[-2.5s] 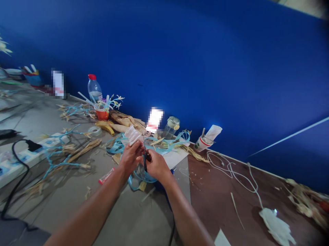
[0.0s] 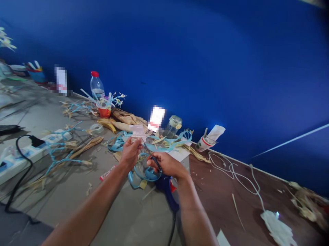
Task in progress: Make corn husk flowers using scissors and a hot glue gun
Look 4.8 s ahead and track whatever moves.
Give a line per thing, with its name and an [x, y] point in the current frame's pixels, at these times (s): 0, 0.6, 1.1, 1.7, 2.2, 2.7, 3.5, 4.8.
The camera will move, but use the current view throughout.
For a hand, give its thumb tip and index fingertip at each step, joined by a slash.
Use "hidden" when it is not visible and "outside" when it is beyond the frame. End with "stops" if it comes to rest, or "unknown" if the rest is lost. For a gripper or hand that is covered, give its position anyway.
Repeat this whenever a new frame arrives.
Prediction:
black-handled scissors: [152, 159] [155, 160] [156, 160] [157, 159] [157, 159] [156, 159] [158, 147] [160, 146]
wide pale corn husk piece: [139, 133] [143, 138] [142, 139] [138, 140] [135, 143] [136, 143] [149, 141] [151, 143]
left hand: [144, 138]/[139, 139] [143, 138]/[141, 139] [143, 139]/[143, 137] [145, 141]/[142, 141] [145, 146]/[141, 140] [144, 145]/[140, 140] [149, 146]/[146, 150] [150, 142]/[149, 145]
right hand: [146, 162]/[149, 166] [148, 164]/[151, 167] [148, 165]/[151, 167] [149, 162]/[152, 165] [148, 164]/[152, 167] [147, 163]/[152, 167] [153, 148]/[154, 141] [154, 148]/[156, 140]

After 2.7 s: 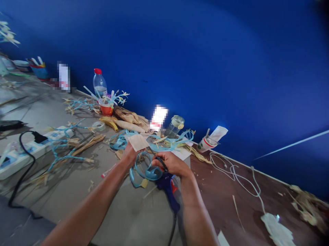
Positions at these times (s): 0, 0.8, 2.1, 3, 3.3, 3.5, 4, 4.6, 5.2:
black-handled scissors: [158, 159] [161, 146] [165, 146] [169, 145] [168, 144] [167, 143] [170, 143] [163, 148] [152, 152]
wide pale corn husk piece: [138, 142] [150, 141] [152, 142] [148, 135] stops
narrow corn husk strip: hidden hidden hidden [157, 150] [157, 142] [158, 144] [159, 144] [156, 142] [149, 144]
left hand: [146, 144]/[142, 139] [151, 145]/[148, 149] [152, 141]/[151, 144] [159, 152]/[156, 153] [155, 145]/[151, 146] [157, 146]/[153, 147] [157, 147]/[154, 147] [153, 143]/[150, 142] [149, 139]/[144, 141]
right hand: [149, 163]/[153, 166] [155, 148]/[156, 140] [156, 148]/[158, 139] [163, 149]/[162, 141] unknown

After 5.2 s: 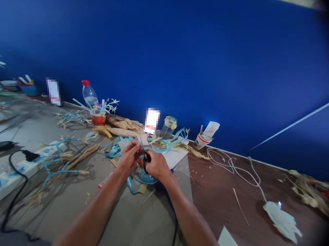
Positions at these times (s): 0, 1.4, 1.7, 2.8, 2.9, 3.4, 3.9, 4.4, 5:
black-handled scissors: [145, 156] [149, 153] [157, 151] [160, 147] [160, 148] [156, 153] stops
narrow corn husk strip: [142, 148] [144, 149] [145, 146] [153, 143] [153, 143] [152, 143] [150, 145] [153, 150] [152, 151]
left hand: [142, 144]/[138, 146] [142, 145]/[139, 145] [145, 146]/[141, 144] [150, 150]/[148, 149] [151, 150]/[148, 148] [149, 150]/[147, 148] [151, 151]/[148, 146] [153, 153]/[150, 154] [153, 154]/[150, 154]
right hand: [140, 161]/[141, 154] [141, 157]/[145, 154] [150, 158]/[157, 145] [156, 159]/[160, 143] [157, 157]/[161, 142] [160, 154]/[159, 152] [149, 148]/[148, 151] [154, 145]/[155, 148] [152, 148]/[155, 151]

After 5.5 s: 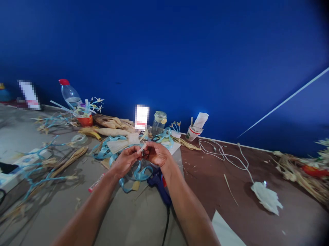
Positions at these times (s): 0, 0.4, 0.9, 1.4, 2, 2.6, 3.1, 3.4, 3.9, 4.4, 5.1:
narrow corn husk strip: [143, 148] [142, 146] [143, 147] [141, 142] [146, 140] [150, 138] [152, 138] [152, 137] [150, 138] [150, 139] [148, 139]
small corn husk flower: hidden hidden hidden hidden hidden hidden [131, 147] [131, 137] [138, 143] [144, 147] [141, 145]
left hand: [142, 152]/[141, 153] [141, 150]/[139, 152] [142, 152]/[140, 153] [139, 149]/[137, 150] [137, 144]/[135, 145] [136, 155]/[133, 156] [133, 147]/[130, 149] [128, 135]/[125, 135] [136, 144]/[134, 142] [144, 150]/[145, 150] [140, 148]/[137, 146]

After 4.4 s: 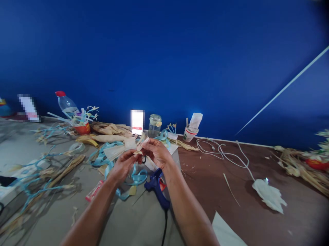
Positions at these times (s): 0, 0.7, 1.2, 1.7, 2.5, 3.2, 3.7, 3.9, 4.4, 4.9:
narrow corn husk strip: [143, 143] [142, 144] [141, 144] [140, 144] [140, 147] [141, 150] [140, 150] stops
left hand: [138, 155]/[139, 154] [134, 152]/[131, 151] [137, 154]/[134, 152] [137, 155]/[136, 154] [138, 159]/[140, 156] [138, 159]/[139, 158] stops
right hand: [142, 144]/[145, 147] [142, 143]/[144, 146] [138, 145]/[141, 149] [138, 146]/[141, 151] [139, 147]/[142, 154] [141, 145]/[143, 150] unknown

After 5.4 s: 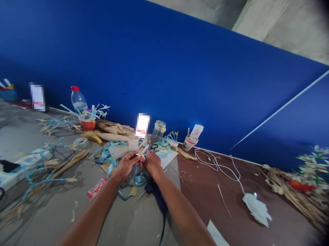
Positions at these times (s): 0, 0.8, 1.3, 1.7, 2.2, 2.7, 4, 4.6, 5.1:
black-handled scissors: [152, 149] [152, 149] [149, 150] [147, 146] [147, 142] [143, 143] [150, 152] stops
right hand: [143, 158]/[146, 154] [153, 153]/[152, 150] [155, 150]/[153, 150] [156, 146]/[154, 145] [154, 148]/[154, 145] [147, 152]/[146, 145] [157, 167]/[153, 165] [158, 168]/[154, 168] [159, 169]/[154, 168]

